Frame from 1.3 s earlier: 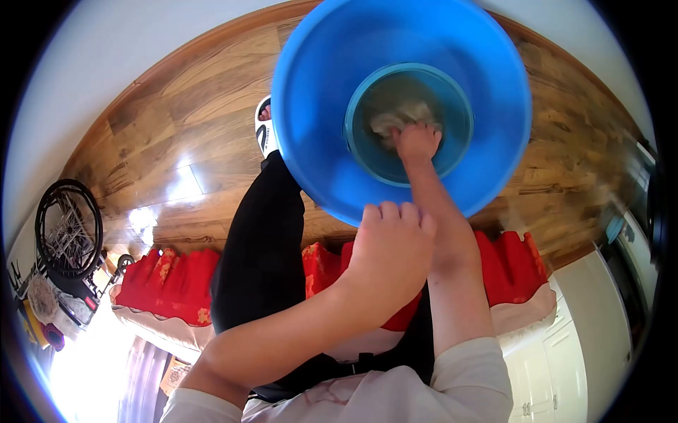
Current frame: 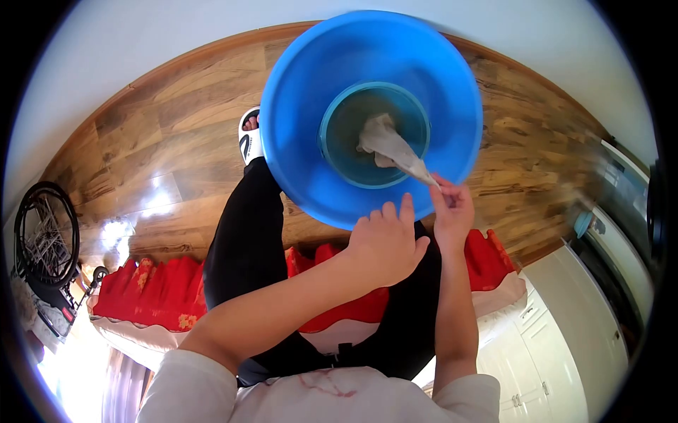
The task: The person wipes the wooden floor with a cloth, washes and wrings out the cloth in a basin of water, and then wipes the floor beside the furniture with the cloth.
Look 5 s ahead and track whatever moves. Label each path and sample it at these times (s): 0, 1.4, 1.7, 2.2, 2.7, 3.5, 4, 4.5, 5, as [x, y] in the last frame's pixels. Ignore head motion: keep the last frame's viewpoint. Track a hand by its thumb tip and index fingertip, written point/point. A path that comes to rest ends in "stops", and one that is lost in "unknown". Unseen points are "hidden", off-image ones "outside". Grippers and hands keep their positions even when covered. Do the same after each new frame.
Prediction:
beige cloth: [392, 146] [412, 164] [409, 171] [429, 164] [425, 171] [400, 169] [396, 165] [393, 165] [387, 164]
left hand: [420, 243]/[400, 199] [443, 218]/[447, 210] [436, 241]/[448, 236] [445, 226]/[445, 204] [432, 198]/[425, 201] [422, 213]/[407, 198] [422, 220]/[409, 200] [417, 219]/[405, 200] [416, 223]/[396, 205]
right hand: [433, 186]/[440, 190] [454, 189]/[438, 185] [443, 189]/[422, 182] [454, 184]/[443, 172] [450, 194]/[440, 173] [425, 191]/[424, 173] [418, 191]/[417, 188] [424, 179]/[418, 180] [423, 158]/[417, 161]

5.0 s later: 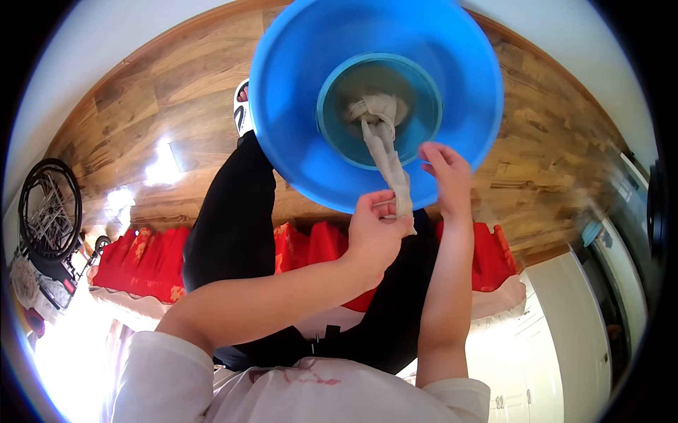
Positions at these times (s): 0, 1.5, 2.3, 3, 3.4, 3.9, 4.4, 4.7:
beige cloth: [382, 146] [385, 159] [415, 229] [397, 181] [402, 186] [419, 203] [422, 245] [430, 216]
left hand: [409, 219]/[390, 194] [398, 226]/[395, 217] [407, 184]/[419, 197] [418, 208]/[421, 193] [418, 209]/[412, 184] [416, 165]/[421, 172] [408, 161]/[415, 171] [402, 172]/[414, 177]
right hand: [427, 142]/[421, 145] [410, 192]/[409, 185] [427, 372]/[433, 368] [445, 196]/[412, 182] [430, 200]/[440, 174] [450, 228]/[465, 197] [467, 288]/[477, 260] [500, 224]/[505, 196]

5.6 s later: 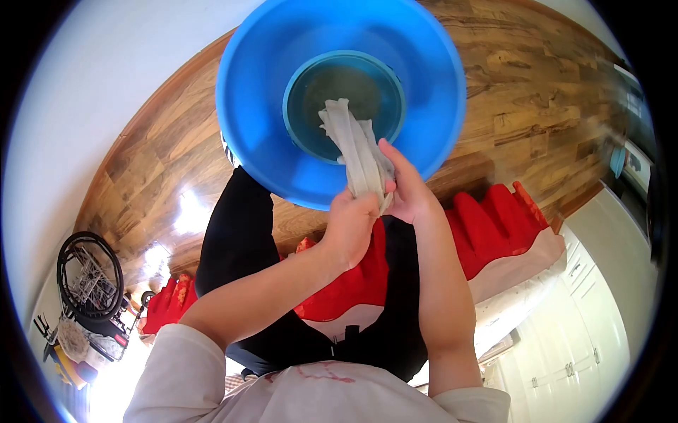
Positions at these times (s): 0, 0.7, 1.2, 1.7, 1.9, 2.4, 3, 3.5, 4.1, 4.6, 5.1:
beige cloth: [358, 153] [381, 159] [378, 171] [368, 162] [363, 153] [362, 156] [357, 159] [359, 149] [377, 168] [360, 197] [345, 168]
left hand: [378, 205]/[387, 177] [361, 195]/[365, 158] [355, 158]/[387, 124] [345, 154]/[362, 130] [350, 155]/[364, 129] [350, 172]/[373, 138] [334, 176]/[350, 125] [330, 159]/[345, 93] [347, 151]/[375, 103] [351, 143]/[366, 119] [338, 165]/[368, 142]
right hand: [383, 142]/[357, 156] [384, 157]/[367, 155] [386, 189]/[359, 167] [374, 193]/[381, 143] [375, 189]/[389, 133] [368, 188]/[379, 123] [346, 202]/[358, 135] [348, 194]/[353, 141] [373, 170]/[348, 164] [363, 173]/[334, 181] [340, 197]/[347, 181]

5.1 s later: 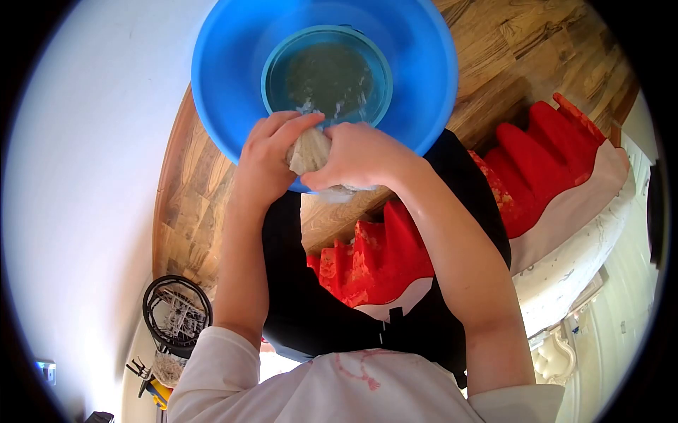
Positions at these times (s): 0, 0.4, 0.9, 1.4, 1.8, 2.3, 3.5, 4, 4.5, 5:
beige cloth: [311, 153] [313, 131] [329, 120] [336, 128] [335, 139] [331, 141] [334, 140] [330, 151] [332, 128] [334, 124]
left hand: [305, 152]/[318, 118] [296, 132]/[283, 99] [323, 142]/[288, 99] [343, 170]/[335, 154] [337, 184]/[352, 164] [326, 187]/[348, 170] [345, 187]/[350, 168] [321, 201]/[342, 190] [338, 169]/[336, 144] [333, 150]/[308, 96]
right hand: [312, 186]/[329, 163] [314, 110]/[326, 114] [350, 72]/[359, 80] [337, 88]/[340, 78] [333, 96]/[336, 83] [329, 97]/[329, 74] [318, 115]/[312, 89] [315, 128]/[310, 101] [326, 96]/[325, 73] [342, 95]/[348, 79]

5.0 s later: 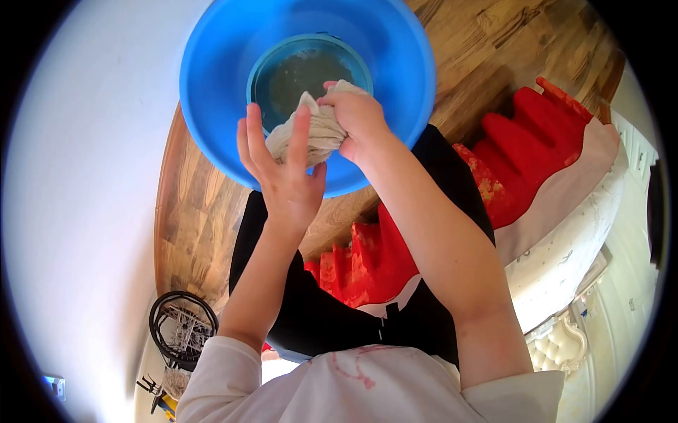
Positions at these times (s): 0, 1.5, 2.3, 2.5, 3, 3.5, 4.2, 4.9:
beige cloth: [315, 129] [315, 161] [319, 136] [310, 141] [301, 153] [298, 169] [239, 114] [260, 133]
left hand: [315, 154]/[283, 105] [302, 216]/[328, 194] [329, 179]/[262, 126] [318, 162]/[267, 115] [328, 180]/[325, 169] [318, 212]/[320, 194] [279, 132]/[282, 118] [237, 121]/[253, 108]
right hand: [320, 101]/[325, 85] [301, 149]/[300, 126] [319, 102]/[322, 87] [309, 113]/[310, 98] [291, 128]/[280, 121] [279, 152]/[271, 148] [247, 138]/[299, 81] [268, 175]/[272, 131]

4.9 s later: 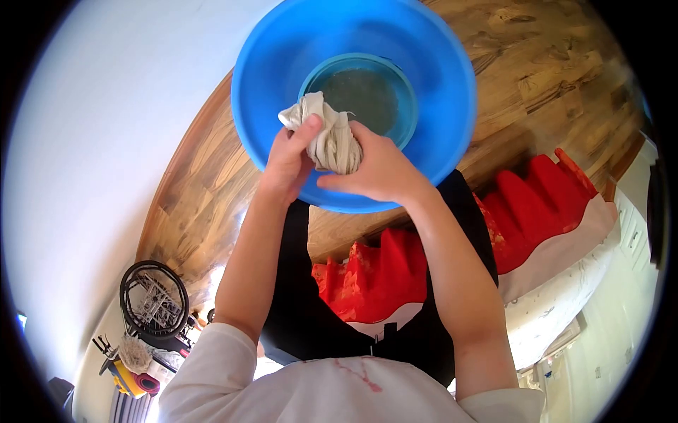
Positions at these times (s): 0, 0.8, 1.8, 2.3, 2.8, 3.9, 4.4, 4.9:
beige cloth: [328, 134] [306, 193] [312, 159] [323, 154] [302, 228] [389, 178] [374, 178] [374, 159]
left hand: [315, 116]/[324, 109] [228, 157]/[311, 75] [326, 125]/[317, 116] [301, 146]/[290, 84] [239, 312]/[220, 340] [393, 150]/[405, 134] [338, 163]/[351, 146] [341, 139]/[344, 123]
right hand: [327, 176]/[336, 136] [332, 219]/[264, 257] [310, 205]/[318, 184] [333, 216]/[311, 206] [423, 201]/[336, 177] [379, 193]/[372, 197] [367, 183]/[357, 187] [367, 153]/[366, 165]

